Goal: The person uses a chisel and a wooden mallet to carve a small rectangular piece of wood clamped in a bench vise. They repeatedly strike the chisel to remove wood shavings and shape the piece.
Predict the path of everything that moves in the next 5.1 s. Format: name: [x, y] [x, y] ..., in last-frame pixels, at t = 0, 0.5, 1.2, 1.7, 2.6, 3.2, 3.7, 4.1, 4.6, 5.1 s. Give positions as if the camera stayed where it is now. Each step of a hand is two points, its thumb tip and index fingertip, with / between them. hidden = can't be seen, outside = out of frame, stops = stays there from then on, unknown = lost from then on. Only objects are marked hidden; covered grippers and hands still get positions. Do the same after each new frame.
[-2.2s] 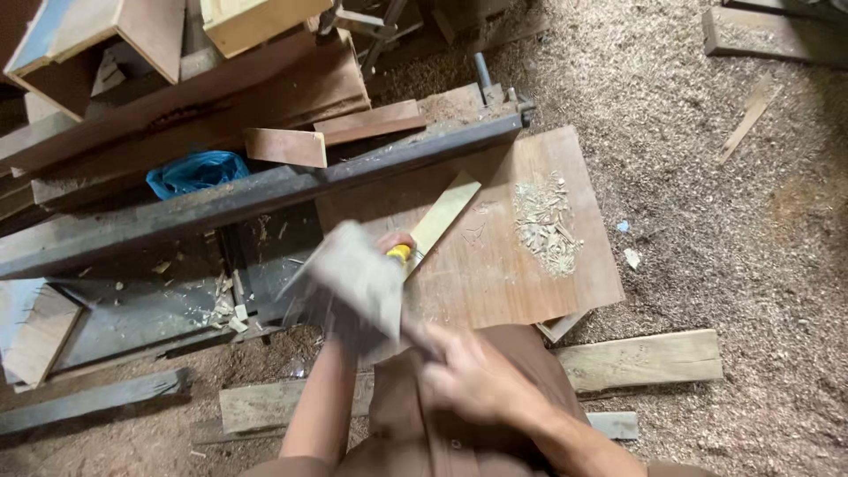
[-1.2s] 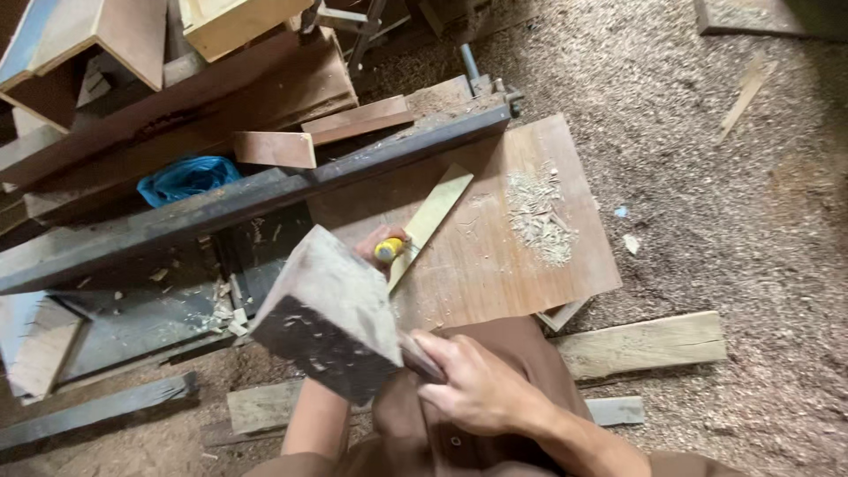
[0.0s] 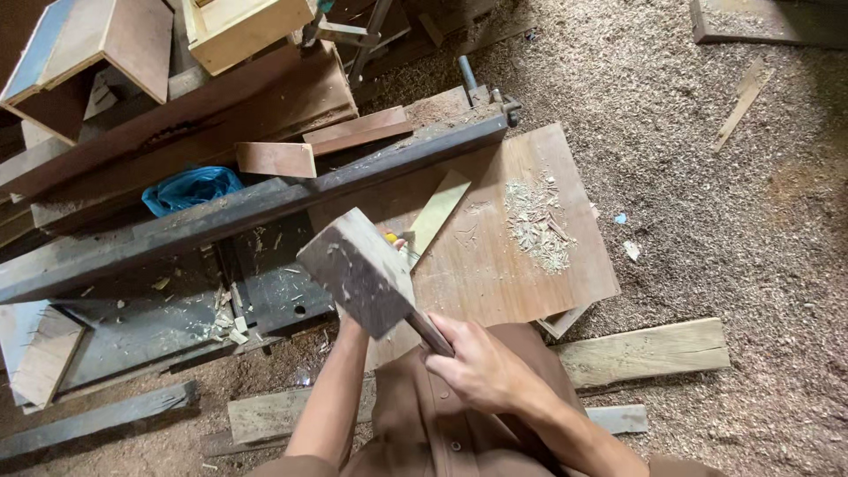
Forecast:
wooden mallet: [366, 278] [367, 267] [364, 274] [350, 293] [362, 275] [354, 285] [353, 289] [357, 283] [395, 256] [438, 268]
left hand: [390, 252]/[384, 233] [399, 247]/[389, 229] [391, 252]/[380, 236] [391, 257]/[382, 241] [396, 258]/[389, 242] [385, 246]/[381, 229] [406, 256]/[406, 239] [405, 254]/[407, 238] [409, 253]/[416, 241] [417, 250]/[424, 238]
right hand: [432, 357]/[410, 329] [433, 352]/[416, 315] [426, 358]/[407, 322] [426, 364]/[423, 344] [433, 360]/[415, 323] [431, 356]/[415, 337] [428, 363]/[411, 338] [427, 361]/[421, 341] [438, 351]/[439, 346] [448, 354]/[459, 358]

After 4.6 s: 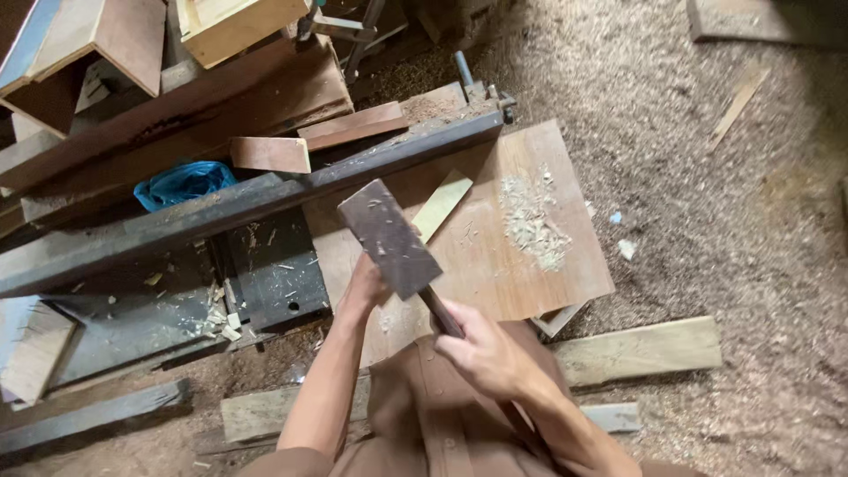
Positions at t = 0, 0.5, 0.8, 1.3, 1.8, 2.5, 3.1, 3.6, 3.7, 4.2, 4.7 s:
wooden mallet: [396, 249] [439, 261] [432, 255] [458, 249] [476, 234] [450, 248] [440, 253] [447, 250] [432, 233] [446, 229] [463, 222]
yellow-handled chisel: hidden hidden hidden hidden [408, 237] hidden hidden hidden hidden [409, 233] [383, 240]
left hand: [409, 248]/[416, 236] [417, 245]/[424, 233] [418, 250]/[420, 232] [420, 249]/[424, 236] [410, 240]/[416, 227] [405, 251]/[418, 244] [414, 242]/[424, 231] [397, 241]/[413, 219] [409, 237]/[415, 233] [417, 238]/[416, 221] [411, 234]/[391, 231]
right hand: [438, 343]/[439, 338] [447, 346]/[458, 351] [453, 343]/[466, 343] [455, 343]/[471, 350] [471, 334]/[480, 337] [456, 341]/[467, 342] [462, 339]/[469, 340] [464, 342]/[463, 340] [455, 338]/[463, 341] [455, 328]/[469, 328] [469, 328]/[482, 332]

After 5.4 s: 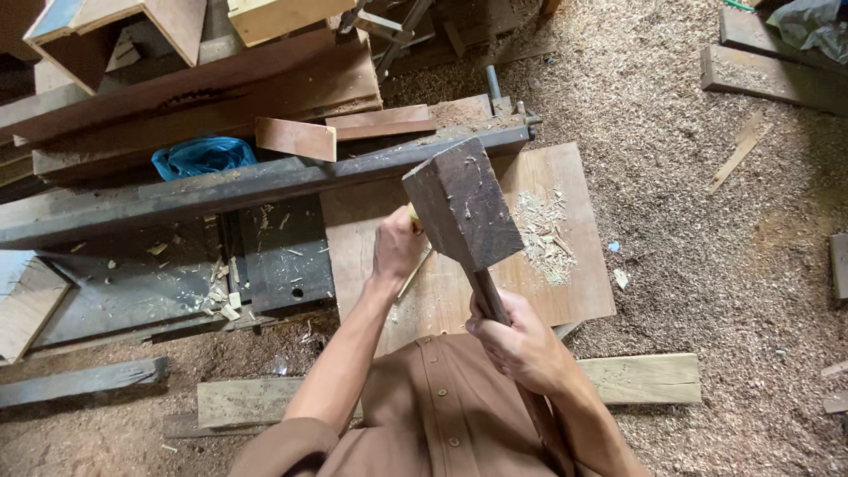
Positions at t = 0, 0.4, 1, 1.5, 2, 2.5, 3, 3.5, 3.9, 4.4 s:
wooden mallet: [465, 220] [467, 223] [451, 213] [463, 230] [452, 220] [452, 226] [469, 239] [440, 218] [443, 220] [452, 240]
left hand: [419, 216]/[424, 218] [429, 221]/[425, 215] [426, 214]/[430, 221] [425, 223]/[420, 221] [430, 219]/[430, 221] [428, 223]/[432, 220] stops

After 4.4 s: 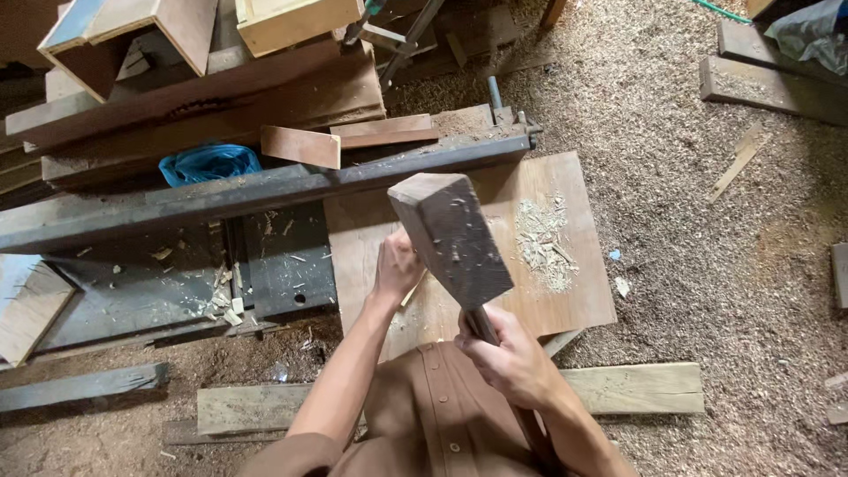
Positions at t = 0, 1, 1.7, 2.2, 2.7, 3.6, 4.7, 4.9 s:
wooden mallet: [456, 249] [439, 240] [476, 228] [449, 252] [439, 229] [433, 236] [456, 238] [474, 246]
left hand: [429, 237]/[427, 240] [425, 241]/[431, 236] [423, 241]/[419, 234] [420, 245]/[426, 243] [416, 252]/[428, 244] [420, 248]/[431, 243] [429, 253]/[437, 245] [427, 251]/[435, 242]
right hand: [456, 336]/[466, 336] [455, 330]/[463, 329] [475, 327]/[486, 334] [455, 338]/[462, 342] [455, 330]/[466, 336] [452, 339]/[457, 336] [465, 329]/[476, 336] [464, 329]/[474, 339]

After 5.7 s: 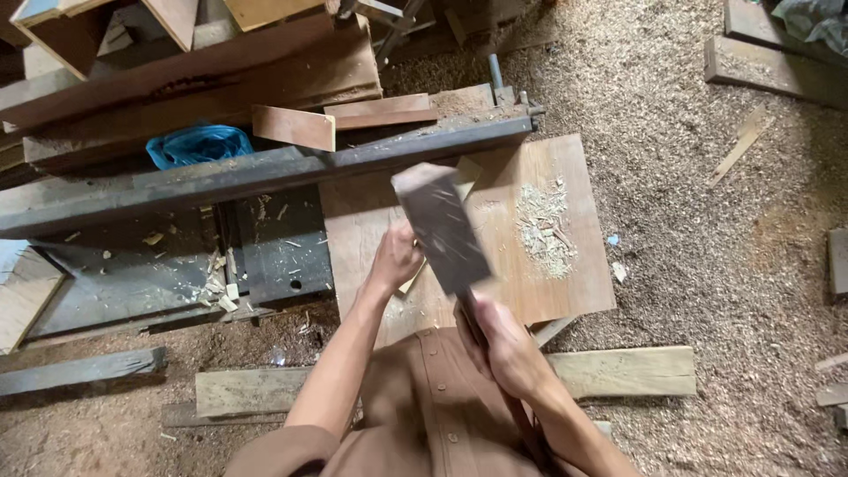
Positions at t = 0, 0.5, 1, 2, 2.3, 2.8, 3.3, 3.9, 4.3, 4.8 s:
wooden mallet: [445, 241] [435, 231] [405, 262] [380, 254] [465, 234] [458, 211] [414, 256] [412, 239] [419, 225] [449, 230]
left hand: [418, 242]/[430, 233] [423, 256]/[432, 253] [416, 245]/[418, 224] [413, 240]/[410, 233] [415, 219]/[410, 217] [426, 228]/[430, 220] [423, 232]/[426, 223] [423, 244]/[423, 233] [418, 239]/[420, 235] [411, 235]/[416, 233]
right hand: [487, 300]/[467, 338] [470, 304]/[470, 342] [448, 322]/[436, 329] [433, 318]/[442, 336] [488, 304]/[480, 338] [482, 285]/[474, 329] [456, 313]/[437, 312] [455, 309]/[458, 335] [463, 297]/[466, 334] [477, 295]/[473, 328]

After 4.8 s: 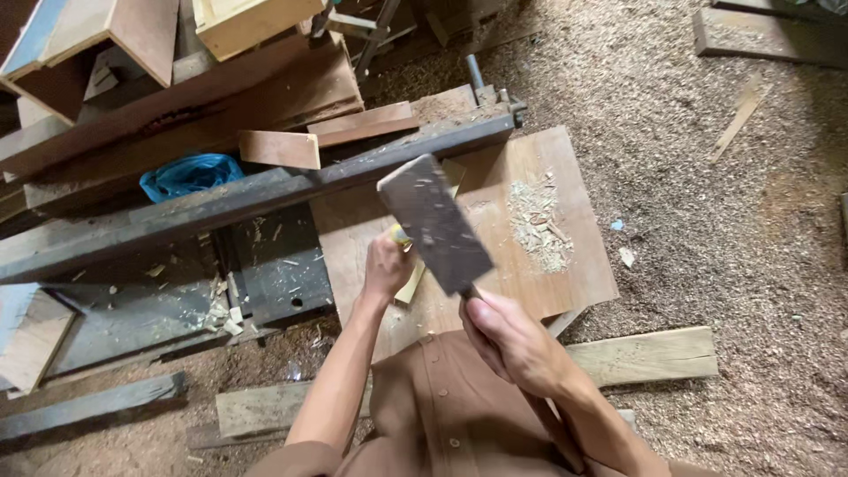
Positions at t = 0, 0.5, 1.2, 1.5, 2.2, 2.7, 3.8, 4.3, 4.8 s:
wooden mallet: [440, 236] [430, 246] [428, 252] [405, 240] [412, 232] [410, 241] [438, 209] [443, 228] [452, 225]
yellow-handled chisel: [399, 235] hidden hidden hidden hidden hidden [434, 219] [438, 241] [443, 217]
left hand: [408, 243]/[414, 240] [410, 237]/[421, 239] [423, 251]/[421, 238] [417, 236]/[417, 233] [418, 242]/[418, 230] [414, 235]/[418, 232] [443, 227]/[440, 217] [454, 237]/[453, 229] [458, 228]/[446, 222]
right hand: [473, 299]/[472, 332] [460, 299]/[457, 330] [460, 303]/[460, 341] [455, 295]/[459, 331] [458, 291]/[463, 327] [454, 296]/[457, 326] [468, 302]/[462, 343] [476, 310]/[465, 345] [482, 316]/[475, 354]

